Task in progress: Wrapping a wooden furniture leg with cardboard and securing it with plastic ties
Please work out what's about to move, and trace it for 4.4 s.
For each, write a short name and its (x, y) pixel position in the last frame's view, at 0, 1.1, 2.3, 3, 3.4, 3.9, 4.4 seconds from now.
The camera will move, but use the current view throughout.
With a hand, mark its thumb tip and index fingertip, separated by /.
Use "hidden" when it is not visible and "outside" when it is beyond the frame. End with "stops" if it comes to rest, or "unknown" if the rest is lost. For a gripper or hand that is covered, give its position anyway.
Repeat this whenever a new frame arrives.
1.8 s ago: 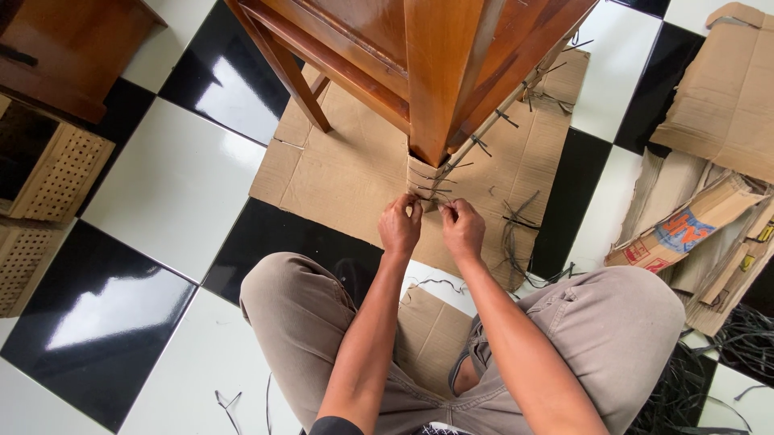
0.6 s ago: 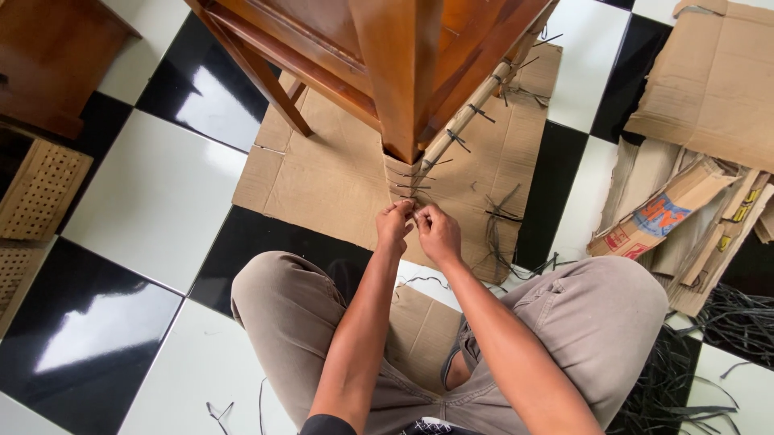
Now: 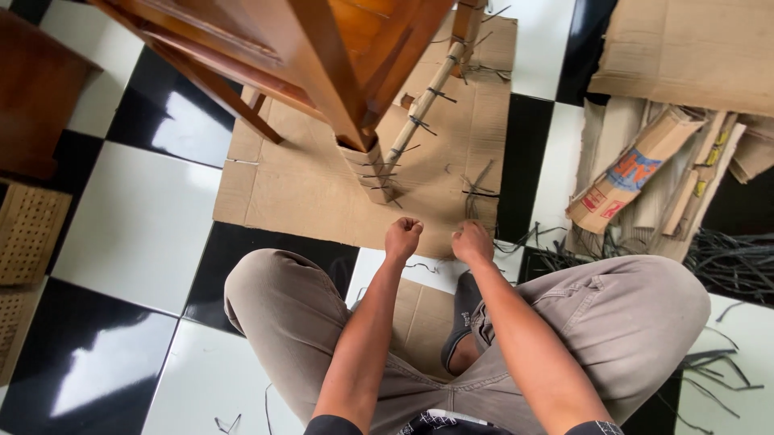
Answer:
black plastic tie: (467, 214) (470, 224) (397, 230) (394, 223) (428, 192) (378, 201) (379, 199)
left hand: (422, 226)/(419, 227) (467, 227)/(467, 232) (402, 236)/(401, 237) (382, 216)/(379, 220) (355, 178)/(355, 175) (370, 192)/(366, 178) (364, 189)/(364, 183)
right hand: (458, 234)/(459, 228) (469, 233)/(470, 228) (407, 246)/(406, 243) (407, 232)/(408, 235) (429, 202)/(426, 206) (391, 186)/(390, 189) (388, 182)/(388, 184)

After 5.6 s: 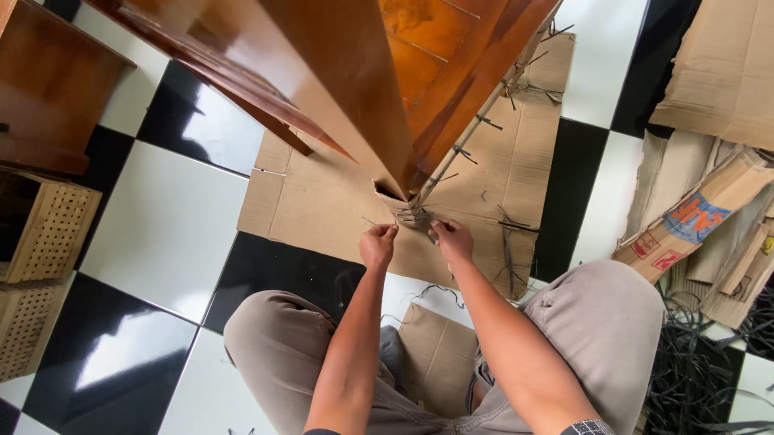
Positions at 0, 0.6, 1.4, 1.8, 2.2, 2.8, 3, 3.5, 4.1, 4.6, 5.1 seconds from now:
black plastic tie: (402, 224) (416, 239) (414, 240) (412, 236) (413, 238) (410, 237) (411, 238) (408, 234) stops
left hand: (397, 228)/(395, 229) (418, 243)/(416, 244) (419, 247)/(415, 248) (418, 250)/(417, 250) (413, 253)/(417, 249) (409, 253)/(413, 247) (410, 251)/(416, 248) (403, 244)/(409, 239) (414, 249)/(414, 235) (411, 248)/(420, 238) (394, 238)/(393, 239)
right hand: (432, 224)/(433, 223) (421, 253)/(421, 257) (423, 265)/(418, 264) (417, 246)/(404, 242) (421, 241)/(418, 236) (426, 248)/(413, 242) (423, 246)/(409, 240) (419, 245)/(412, 244) (422, 240)/(423, 245) (421, 245)/(417, 246) (436, 236)/(440, 232)

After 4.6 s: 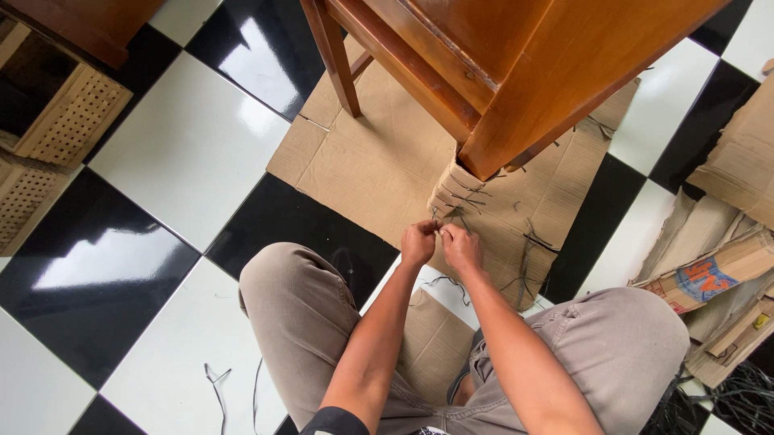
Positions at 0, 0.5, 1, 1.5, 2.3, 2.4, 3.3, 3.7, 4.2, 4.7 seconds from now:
left hand: (431, 234)/(442, 226) (421, 219)/(420, 220) (419, 219)/(417, 222) (442, 237)/(443, 238) (441, 240)/(442, 244) (440, 244)/(441, 249) (434, 226)/(436, 229) stops
right hand: (444, 232)/(439, 232) (459, 228)/(463, 226) (464, 223)/(469, 224) (440, 242)/(435, 244) (442, 227)/(440, 222) stops

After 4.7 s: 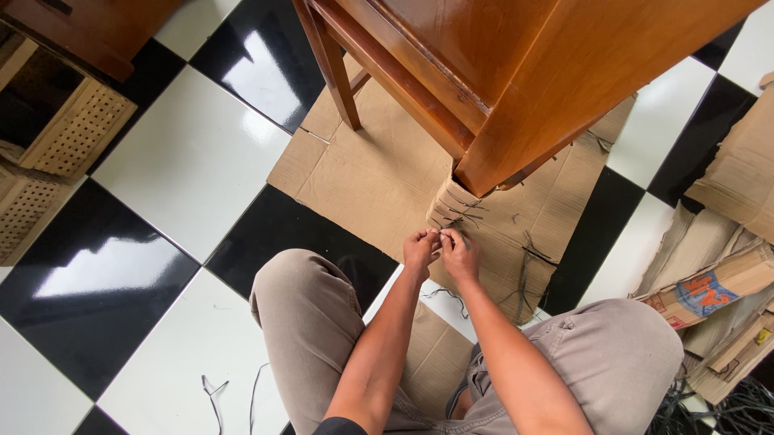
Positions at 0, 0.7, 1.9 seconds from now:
left hand: (437, 232)/(435, 231) (435, 228)/(434, 234) (428, 218)/(430, 222)
right hand: (444, 237)/(441, 234) (443, 236)/(443, 232) (452, 251)/(451, 255)

